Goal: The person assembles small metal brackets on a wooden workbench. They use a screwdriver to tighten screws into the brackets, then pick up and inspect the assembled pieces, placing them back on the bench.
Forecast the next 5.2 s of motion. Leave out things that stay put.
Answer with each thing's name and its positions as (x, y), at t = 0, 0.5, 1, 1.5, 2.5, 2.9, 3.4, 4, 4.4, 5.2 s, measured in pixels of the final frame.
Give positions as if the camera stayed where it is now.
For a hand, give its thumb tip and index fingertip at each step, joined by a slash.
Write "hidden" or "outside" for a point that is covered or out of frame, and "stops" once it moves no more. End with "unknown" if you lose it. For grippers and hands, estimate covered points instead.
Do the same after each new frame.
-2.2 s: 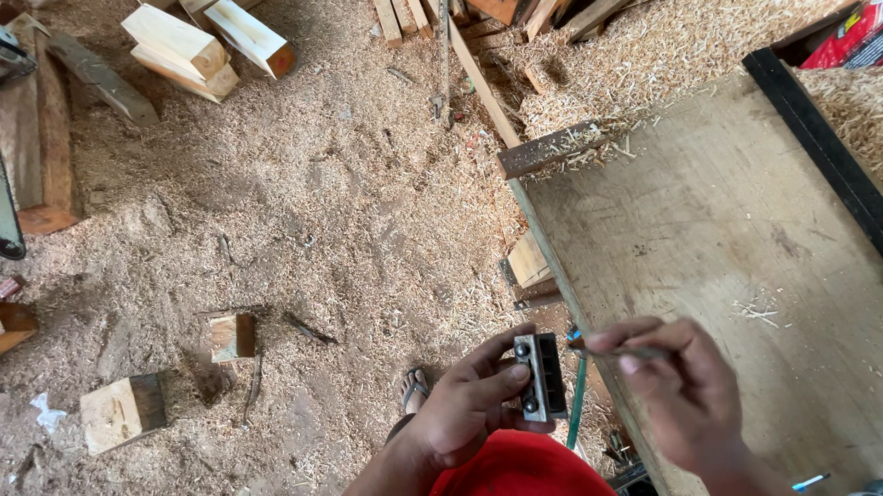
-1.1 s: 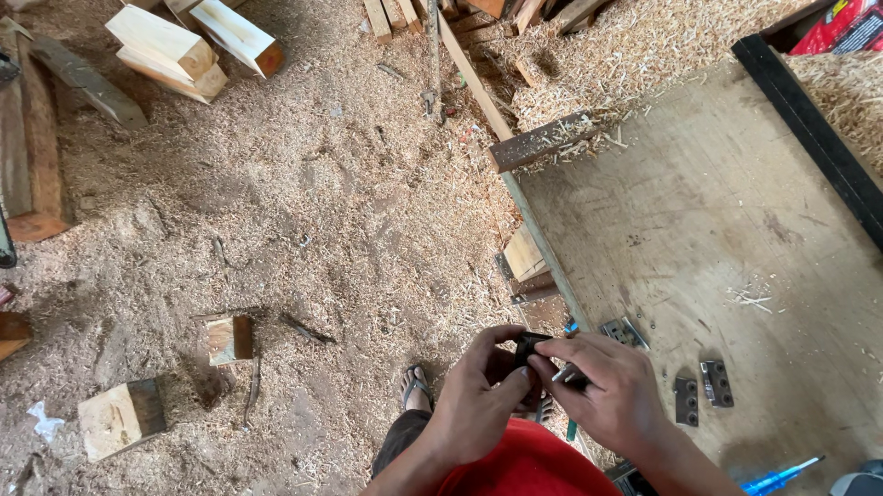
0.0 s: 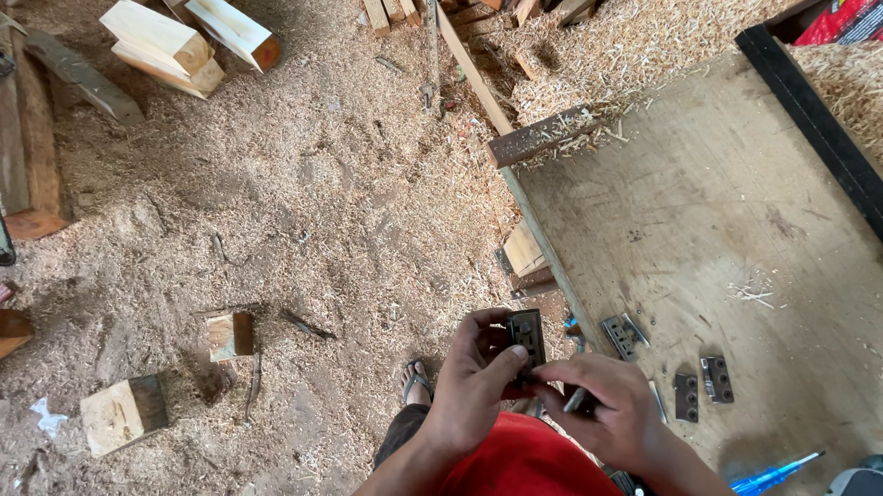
black metal clamp bracket with bolts: (524, 344) (520, 346) (523, 358) (530, 360) (544, 364) (534, 351) (526, 342) (529, 353) (522, 360) (500, 357)
metal blade plate with holes: (579, 400) (592, 380) (579, 342) (564, 349) (572, 366) (556, 348) (546, 340) (548, 350) (539, 357) hidden
left hand: (516, 349)/(508, 319) (505, 341)/(503, 312) (499, 349)/(516, 325) (504, 349)/(524, 328) (524, 356)/(536, 326) (514, 346)/(515, 313) (510, 348)/(504, 313) (513, 358)/(507, 325) (504, 359)/(504, 328) (512, 386)/(522, 344)
right hand: (543, 395)/(544, 372) (555, 387)/(565, 361) (587, 387)/(567, 372) (568, 403)/(551, 382) (558, 411)/(569, 320) (544, 400)/(576, 303) (540, 380)/(556, 302) (534, 385)/(553, 315) (539, 379)/(546, 325) (545, 387)/(533, 340)

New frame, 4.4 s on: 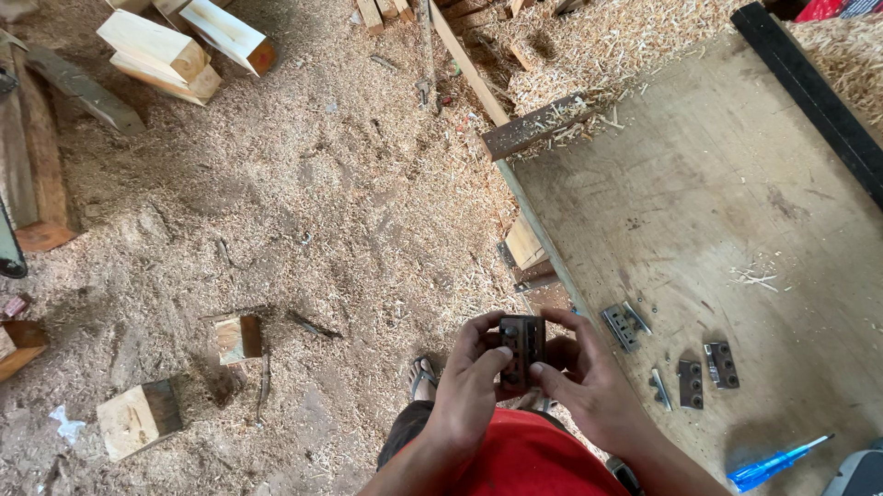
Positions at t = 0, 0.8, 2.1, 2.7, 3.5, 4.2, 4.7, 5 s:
black metal clamp bracket with bolts: (520, 351) (498, 349) (502, 354) (502, 354) (487, 339) stops
left hand: (502, 351)/(502, 320) (511, 378)/(520, 336) (509, 387)/(527, 341) (506, 386)/(523, 341) (491, 348)/(503, 317) stops
right hand: (538, 369)/(544, 315) (543, 377)/(529, 331) (546, 372)/(530, 339) (556, 357)/(547, 331) (523, 398)/(506, 375) (530, 386)/(514, 351) (523, 387)/(516, 375) (523, 393)/(514, 362)

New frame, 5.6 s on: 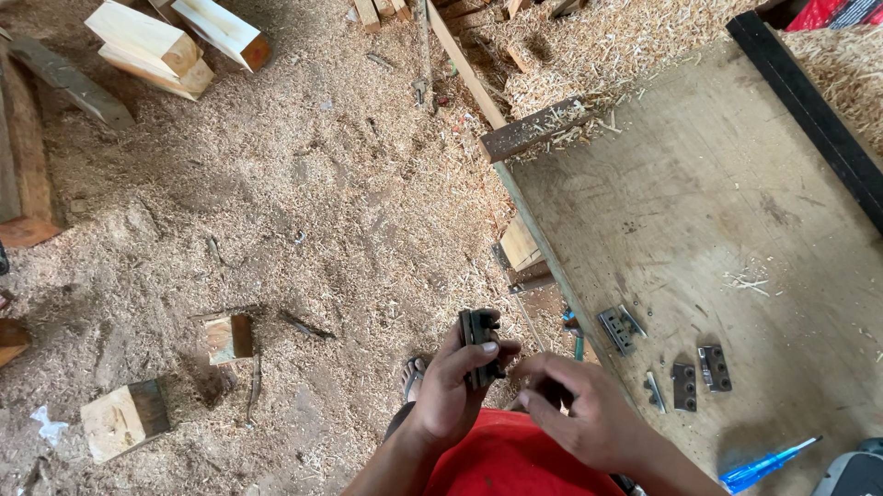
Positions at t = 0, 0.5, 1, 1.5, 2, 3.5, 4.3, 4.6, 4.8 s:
black metal clamp bracket with bolts: (479, 344) (492, 350) (497, 355) (502, 357) (517, 373) (506, 380) (449, 391) (449, 403) (457, 394)
left hand: (487, 350)/(495, 318) (510, 369)/(510, 322) (507, 366)/(515, 326) (505, 362)/(521, 329) (486, 327)/(549, 348) (457, 349)/(524, 334) (472, 466)/(473, 351) (493, 458)/(476, 358) (484, 460)/(469, 356)
right hand: (523, 401)/(512, 377) (521, 365)/(511, 387) (514, 404)/(519, 359) (514, 406)/(531, 349) (511, 414)/(525, 325) (509, 403)/(484, 389) (501, 398)/(505, 337) (496, 400)/(494, 354) (493, 409)/(489, 370)

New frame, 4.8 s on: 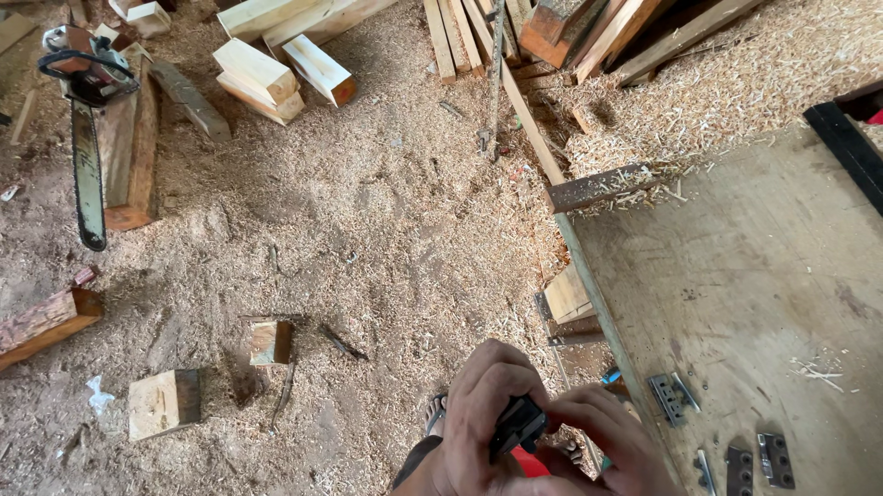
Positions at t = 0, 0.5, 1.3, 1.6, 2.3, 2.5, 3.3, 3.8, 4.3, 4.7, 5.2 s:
black metal clamp bracket with bolts: (516, 426) (518, 423) (501, 404) (516, 407) (513, 401) (516, 399) (512, 364) (511, 355) (527, 359) (530, 371) (523, 387)
left hand: (558, 483)/(538, 389) (567, 490)/(541, 387) (533, 444)/(524, 375) (551, 444)/(536, 378) (549, 428)/(535, 384) (558, 422)/(536, 383) (489, 331)/(513, 343) (487, 317)/(513, 339) (525, 335)/(540, 351) (567, 384)/(541, 354) (560, 411)/(540, 362)
right hand: (542, 452)/(543, 412) (549, 443)/(532, 416) (534, 420)/(539, 394) (525, 414)/(540, 388) (536, 402)/(519, 395) (528, 414)/(539, 388) (517, 393)/(535, 363) (513, 374)/(541, 373) (536, 374)/(539, 382) (549, 406)/(568, 363) (550, 387)/(541, 404)

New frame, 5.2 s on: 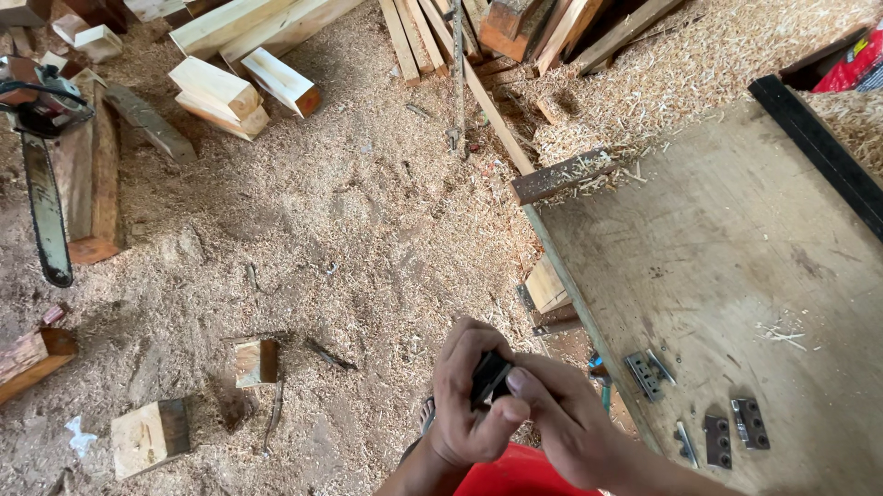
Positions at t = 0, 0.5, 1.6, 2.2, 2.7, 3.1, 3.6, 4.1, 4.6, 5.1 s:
black metal clamp bracket with bolts: (490, 379) (495, 375) (506, 373) (549, 391) (561, 414) (479, 413) (425, 440) (371, 466) outside outside
grey metal plate with holes: (643, 376) (643, 376) (643, 376) (643, 376) (643, 376) (639, 376) (635, 376) (621, 382) (469, 381) (291, 442)
left hand: (521, 398)/(505, 353) (516, 406)/(508, 352) (528, 378)/(522, 354) (568, 389)/(569, 368) (578, 401)/(580, 384) (508, 386)/(481, 400) (413, 414)/(389, 445) (386, 404)/(390, 443) (349, 474)/(370, 469) outside
right hand: (517, 376)/(512, 393) (517, 410)/(539, 369) (529, 381)/(525, 402) (580, 392)/(538, 398) (572, 407)/(543, 431) (597, 374)/(616, 360) (611, 384)/(640, 363) (603, 385)/(611, 384) (464, 350)/(464, 366) (304, 469)/(302, 454)

